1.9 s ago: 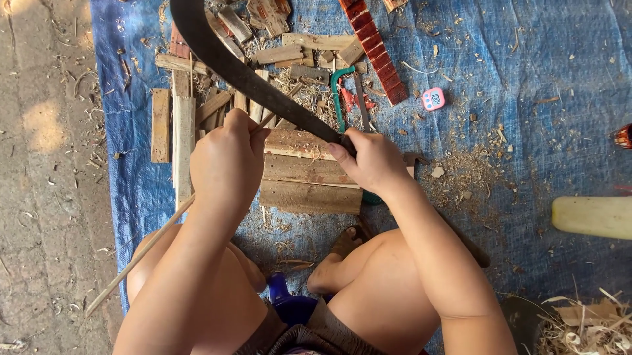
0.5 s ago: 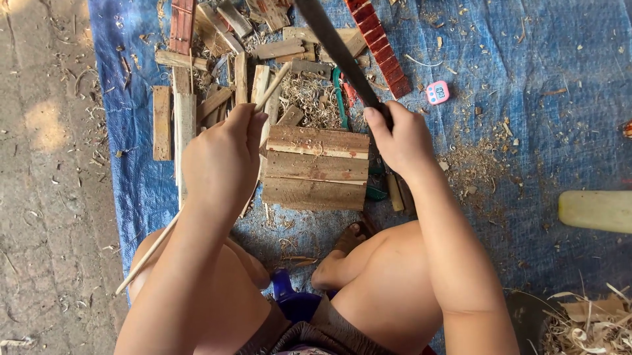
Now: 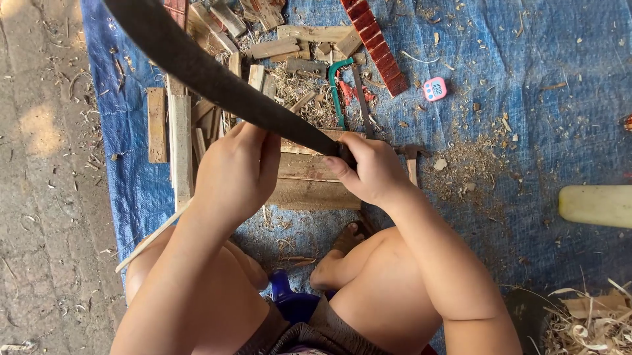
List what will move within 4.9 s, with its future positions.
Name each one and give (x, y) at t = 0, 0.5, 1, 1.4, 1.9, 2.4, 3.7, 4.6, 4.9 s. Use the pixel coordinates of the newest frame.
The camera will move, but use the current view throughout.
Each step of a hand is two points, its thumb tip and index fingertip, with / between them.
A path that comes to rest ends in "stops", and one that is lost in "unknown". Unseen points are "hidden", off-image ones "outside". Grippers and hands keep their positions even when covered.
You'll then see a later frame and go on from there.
long curved machete: (272, 116) (262, 120) (275, 110) (272, 117) (277, 108) (286, 106) (279, 107) (283, 110) (286, 108)
thin bamboo stick: (202, 194) (199, 192) (189, 187) (192, 185) (197, 191) (190, 179) (189, 193) (183, 178) (190, 188)
left hand: (275, 136)/(273, 144) (296, 138)/(271, 150) (293, 133)/(258, 146) (307, 140)/(264, 140) (293, 128)/(258, 144) (293, 121)/(254, 144) (281, 119)/(263, 138) (291, 125)/(254, 142) (293, 123)/(253, 153)
right hand: (325, 154)/(338, 156) (325, 155)/(343, 152) (328, 149)/(350, 142) (327, 155)/(339, 156) (329, 149)/(353, 138) (329, 147)/(354, 140) (327, 150)/(350, 143) (329, 151)/(344, 148) (331, 150)/(349, 146)

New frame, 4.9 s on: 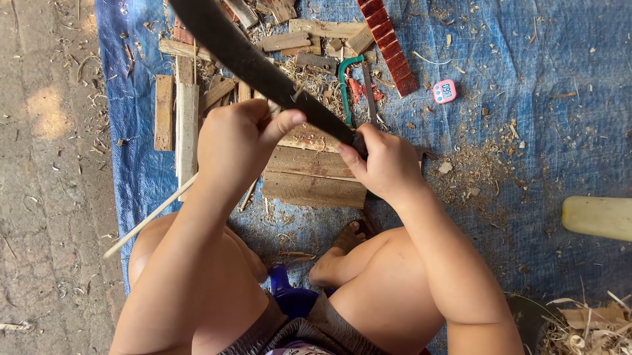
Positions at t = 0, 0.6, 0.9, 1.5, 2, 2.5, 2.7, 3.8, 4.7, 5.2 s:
long curved machete: (296, 101) (294, 105) (291, 108) (299, 96) (300, 101) (299, 97) (299, 97) (290, 108) (294, 96) (285, 111)
thin bamboo stick: (197, 176) (198, 166) (200, 161) (207, 169) (203, 161) (205, 162) (204, 161) (225, 163) (200, 179) (188, 187)
left hand: (303, 115)/(261, 144) (304, 124)/(259, 142) (307, 128)/(255, 143) (309, 115)/(268, 142) (305, 117)/(275, 110) (305, 114)/(274, 100) (302, 114)/(277, 113) (306, 131)/(264, 144) (300, 121)/(275, 138) (291, 121)/(276, 134)
right hand: (339, 145)/(357, 143) (338, 148)/(350, 151) (338, 151)/(351, 154) (342, 142)/(357, 148) (338, 145)/(351, 152) (337, 144)/(351, 149) (339, 143)/(351, 150) (346, 147)/(359, 148) (344, 140)/(365, 132) (332, 151)/(353, 145)

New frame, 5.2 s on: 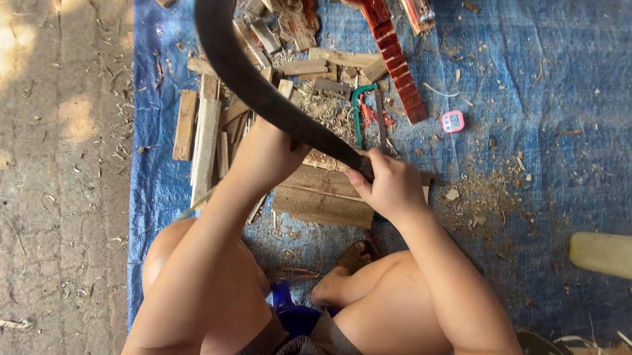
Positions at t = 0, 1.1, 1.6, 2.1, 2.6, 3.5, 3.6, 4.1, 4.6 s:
long curved machete: (306, 129) (305, 122) (296, 140) (298, 139) (299, 132) (303, 129) (304, 128) (318, 118) (303, 128)
thin bamboo stick: (212, 193) (210, 167) (221, 164) (221, 169) (222, 169) (221, 187) (223, 188) (233, 178) (223, 170)
left hand: (313, 138)/(298, 149) (308, 151)/(280, 152) (323, 164)/(285, 159) (328, 164)/(305, 158) (327, 153)/(296, 153) (337, 155)/(316, 153) (333, 152)/(322, 150) (324, 145)/(302, 157) (330, 154)/(291, 156)
right hand: (348, 170)/(368, 165) (350, 169)/(364, 171) (348, 177)/(360, 181) (352, 177)/(363, 179) (351, 174)/(362, 175) (357, 169)/(369, 168) (357, 167)/(371, 165) (355, 165)/(370, 166) (350, 172)/(360, 174)

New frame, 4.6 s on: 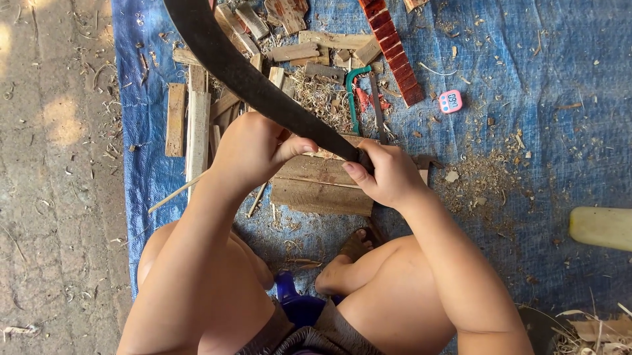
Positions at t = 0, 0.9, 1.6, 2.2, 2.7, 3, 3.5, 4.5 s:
long curved machete: (296, 118) (297, 117) (331, 95) (363, 91) (368, 93) (369, 96) (349, 131) (341, 190)
thin bamboo stick: (215, 168) (208, 176) (205, 167) (243, 130) (271, 103) (284, 117) (291, 132) (301, 143)
left hand: (326, 144)/(286, 149) (321, 142)/(283, 150) (302, 122)/(278, 130) (294, 114)/(287, 113) (267, 95)/(267, 97) (268, 109)/(271, 109) (269, 126)/(273, 127) (267, 148)/(260, 153)
right hand: (347, 162)/(358, 163) (350, 158)/(365, 152) (357, 143)/(375, 150) (373, 130)/(385, 146) (376, 123)/(384, 141) (377, 124)/(373, 148) (358, 139)/(356, 174) (348, 196)/(352, 219)

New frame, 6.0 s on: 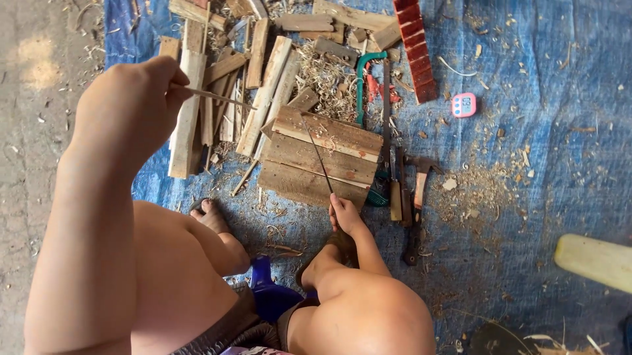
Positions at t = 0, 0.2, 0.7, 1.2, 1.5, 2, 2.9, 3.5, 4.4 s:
thin bamboo stick: (202, 94) (184, 90) (202, 80) (231, 89) (237, 84) (237, 94) hidden hidden hidden
thin bamboo stick: hidden hidden hidden hidden hidden hidden (236, 75) (254, 93) (253, 119)
left hand: (181, 89)/(176, 89) (145, 66)/(164, 76) (192, 125)/(184, 114) (213, 123)/(210, 125) (239, 123)/(241, 120) (244, 133)/(242, 135) (240, 116)/(239, 120) (233, 80)/(234, 87) (243, 118)/(235, 118)

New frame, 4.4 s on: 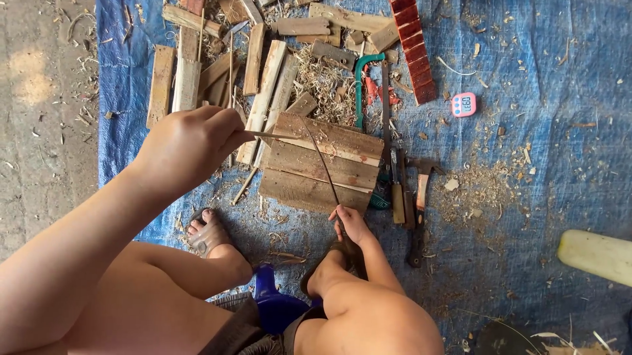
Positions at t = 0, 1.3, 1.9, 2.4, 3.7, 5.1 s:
long curved machete: (334, 192) (354, 192) (495, 136) (470, 105) (431, 101) (338, 116)
thin bamboo stick: (252, 134) (202, 113) (385, 84) (394, 150) (289, 151) (233, 163)
left hand: (241, 133)/(233, 133) (201, 117)/(184, 128) (275, 184)/(301, 172) (299, 159)/(270, 160) (353, 161)/(353, 142) (334, 152)/(330, 154)
right hand: (338, 205)/(330, 219) (355, 206)/(347, 220) (435, 172)/(446, 169) (430, 140)/(433, 128) (396, 148)/(399, 126) (381, 182)/(379, 175)

